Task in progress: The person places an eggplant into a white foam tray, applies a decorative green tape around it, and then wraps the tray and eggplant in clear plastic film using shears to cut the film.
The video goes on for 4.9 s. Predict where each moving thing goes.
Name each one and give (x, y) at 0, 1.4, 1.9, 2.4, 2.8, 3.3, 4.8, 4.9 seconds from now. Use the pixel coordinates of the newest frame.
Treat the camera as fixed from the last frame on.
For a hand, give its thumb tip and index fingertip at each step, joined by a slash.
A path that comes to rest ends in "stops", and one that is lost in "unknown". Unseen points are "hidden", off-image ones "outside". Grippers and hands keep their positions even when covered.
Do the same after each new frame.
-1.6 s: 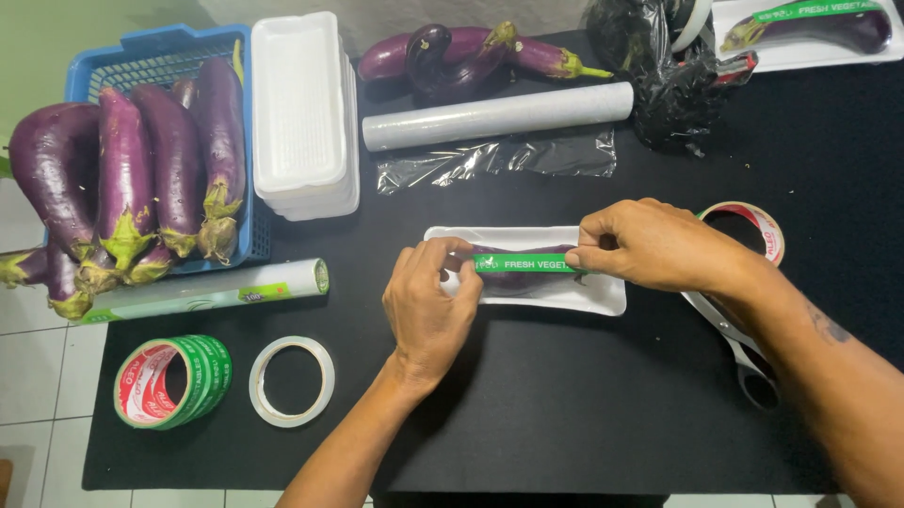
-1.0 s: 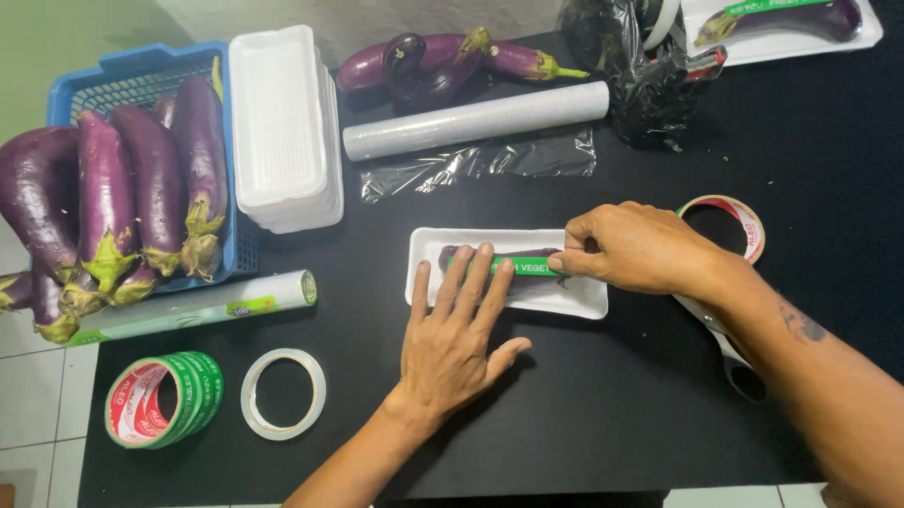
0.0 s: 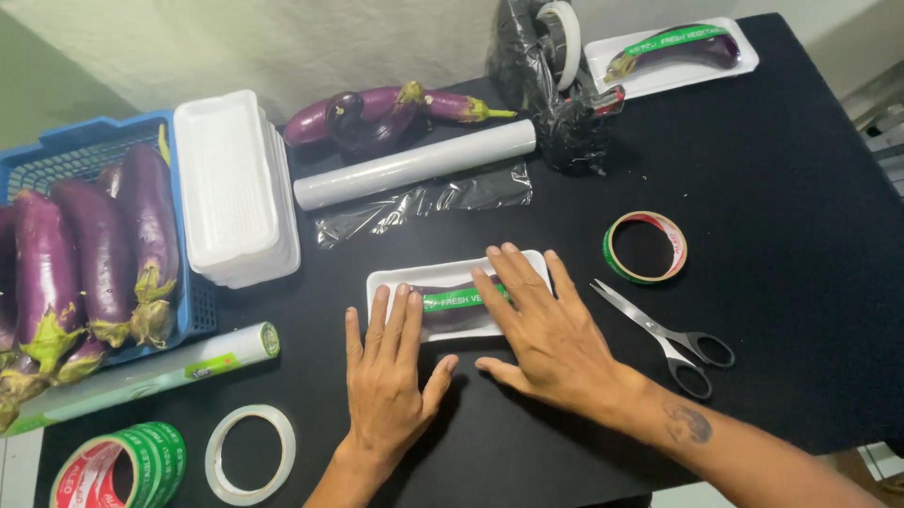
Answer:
wrapped foam tray with eggplant: (459, 299) (687, 121) (698, 118) stops
green printed tape strip: (460, 298) (691, 111) (705, 105) stops
black-handled scissors: (660, 333) (660, 333) (660, 333) (668, 267) (651, 246) (666, 268) stops
left hand: (453, 353)/(415, 296) (428, 336)/(417, 294) (431, 337)/(423, 299) (433, 340)/(426, 307) (433, 344)/(426, 311) (381, 303)/(365, 266) (311, 235)/(332, 233) (302, 251)/(328, 254)
right hand: (481, 364)/(472, 271) (703, 156)/(683, 81) (638, 301)/(653, 283) (671, 275)/(678, 267) (647, 251)/(647, 237) (579, 262)/(573, 249) (544, 167)/(553, 170) (552, 190)/(555, 187)

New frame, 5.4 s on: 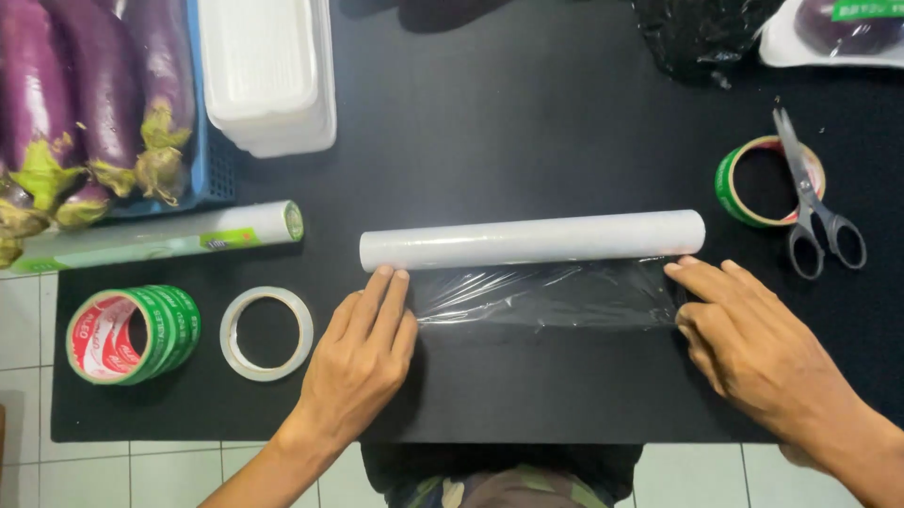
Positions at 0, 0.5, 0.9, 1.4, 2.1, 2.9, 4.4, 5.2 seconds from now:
roll of clear plastic film: (533, 241) (542, 347) (545, 351) (545, 361) (532, 351) (530, 286) (542, 285) (525, 246)
left hand: (398, 309)/(399, 326) (414, 425)/(407, 435) (405, 443)/(400, 445) (398, 478)/(403, 443) outside/(651, 432) outside/(640, 428) (497, 469)/(547, 447) (550, 433)/(609, 359)
right hand: (692, 326)/(689, 323) (710, 444)/(702, 437) (710, 438)/(697, 434) (696, 485)/(690, 450) (687, 486)/(681, 451) (523, 289)/(542, 217) (514, 308)/(525, 246) (488, 227)/(501, 151)

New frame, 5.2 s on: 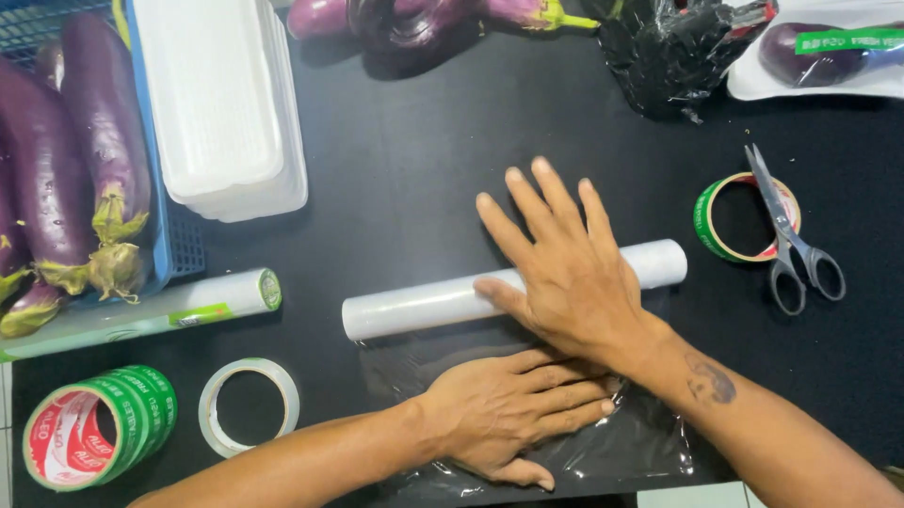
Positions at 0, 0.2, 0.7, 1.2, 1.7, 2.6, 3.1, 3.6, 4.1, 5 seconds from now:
roll of clear plastic film: (514, 289) (509, 258) (510, 262) (500, 234) (486, 159) (482, 145) (477, 101) (471, 101) (465, 75) (465, 77)
left hand: (555, 486)/(608, 403) (556, 487)/(610, 401) (576, 459)/(621, 372) (559, 418)/(586, 338) (560, 420)/(605, 329) (538, 329)/(559, 234) (538, 327)/(559, 232) (537, 332)/(559, 236) (537, 333)/(558, 235) (458, 188)/(420, 125)
right hand: (477, 280)/(483, 201) (479, 197)/(487, 130) (578, 226)/(562, 169) (484, 251)/(496, 166) (459, 57)/outside (469, 69)/outside outside (443, 84)/outside (423, 21)/outside (470, 161)/(479, 109)

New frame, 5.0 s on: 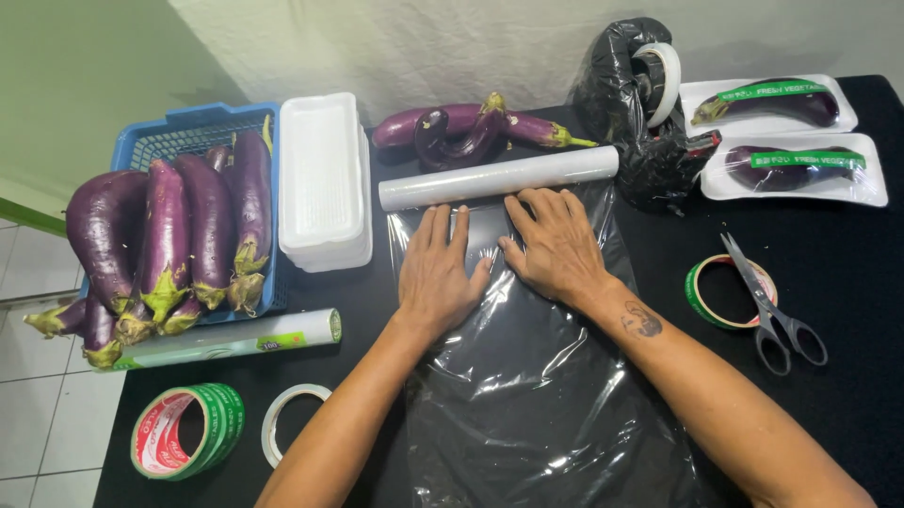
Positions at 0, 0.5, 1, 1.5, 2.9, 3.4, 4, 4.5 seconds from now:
white foam tray: (321, 172) (321, 172) (321, 172) (321, 172) (321, 172) (321, 172) (316, 165) (304, 136)
left hand: (489, 258)/(462, 211) (491, 262)/(460, 211) (492, 262)/(452, 209) (506, 353)/(476, 287) outside/(625, 483) (565, 470)/(565, 404) (352, 227)/(341, 234) (311, 215)/(319, 244)
right hand: (499, 238)/(508, 201) (502, 239)/(532, 198) (502, 240)/(555, 196) (568, 339)/(583, 275) (520, 255)/(534, 205) (522, 244)/(528, 195) (487, 301)/(474, 265) (481, 300)/(468, 262)

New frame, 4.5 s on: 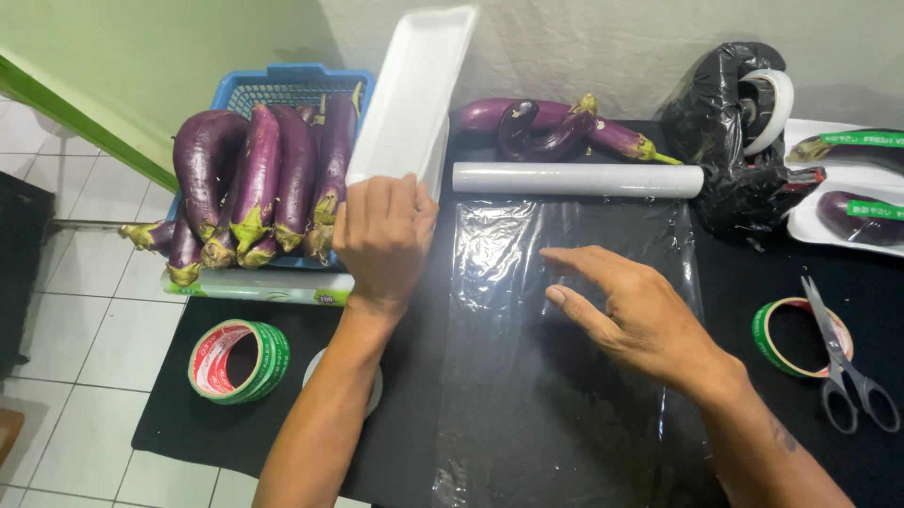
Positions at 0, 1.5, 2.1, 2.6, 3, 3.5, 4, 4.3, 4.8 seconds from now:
white foam tray: (410, 106) (532, 300) (537, 313) (552, 367) (548, 327) (534, 340) (527, 327) (528, 328) (522, 337)
slender purple eggplant: (257, 175) (442, 265) (530, 302) (558, 359) (545, 309) (534, 335) (516, 328) (515, 324) (511, 332)
left hand: (402, 182)/(406, 210) (454, 278)/(436, 258) (541, 309)/(508, 277) (502, 321)/(512, 305) (474, 327)/(455, 273) (464, 329)/(444, 254) (451, 322)/(450, 287) (450, 321)/(451, 292) (456, 332)/(453, 305)
right hand: (554, 293)/(543, 255) (551, 293)/(548, 257) (539, 258)/(514, 270) (539, 357)/(528, 297) (556, 339)/(566, 291) (544, 362)/(553, 310) (526, 342)/(543, 320) (541, 334)/(552, 319) (538, 353)/(532, 333)

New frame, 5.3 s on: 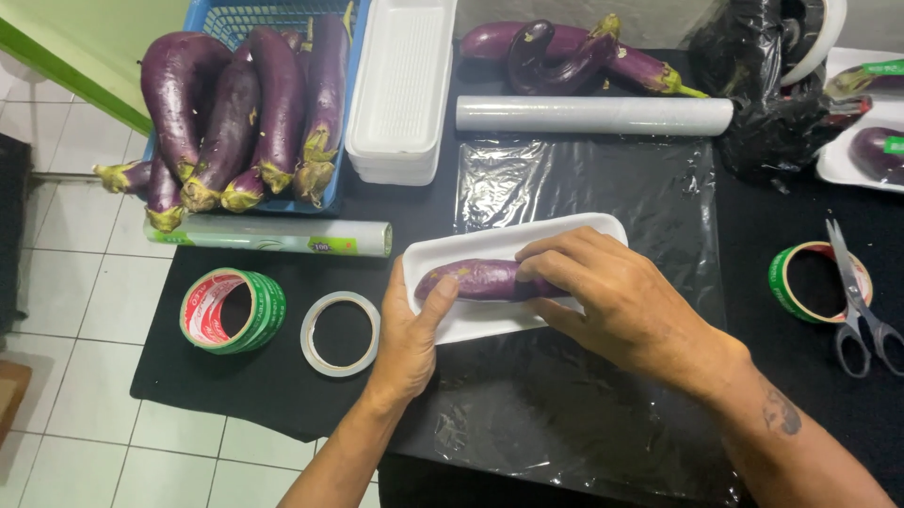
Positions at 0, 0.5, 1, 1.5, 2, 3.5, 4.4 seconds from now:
white foam tray: (517, 279) (496, 279) (391, 282) (335, 321) (317, 366) (589, 337) (589, 337)
slender purple eggplant: (508, 279) (492, 277) (389, 281) (335, 318) (317, 361) (580, 336) (580, 336)
left hand: (451, 277)/(443, 253) (428, 277)/(421, 246) (323, 288)/(317, 255) (274, 329)/(272, 298) (257, 371)/(253, 335) (469, 387)/(461, 408) (470, 396)/(469, 406)
right hand: (530, 304)/(527, 281) (616, 291)/(609, 261) (484, 456)/(469, 443) (448, 443)/(449, 456) (508, 435)/(515, 435) (474, 428)/(477, 444) (705, 426)/(702, 437)

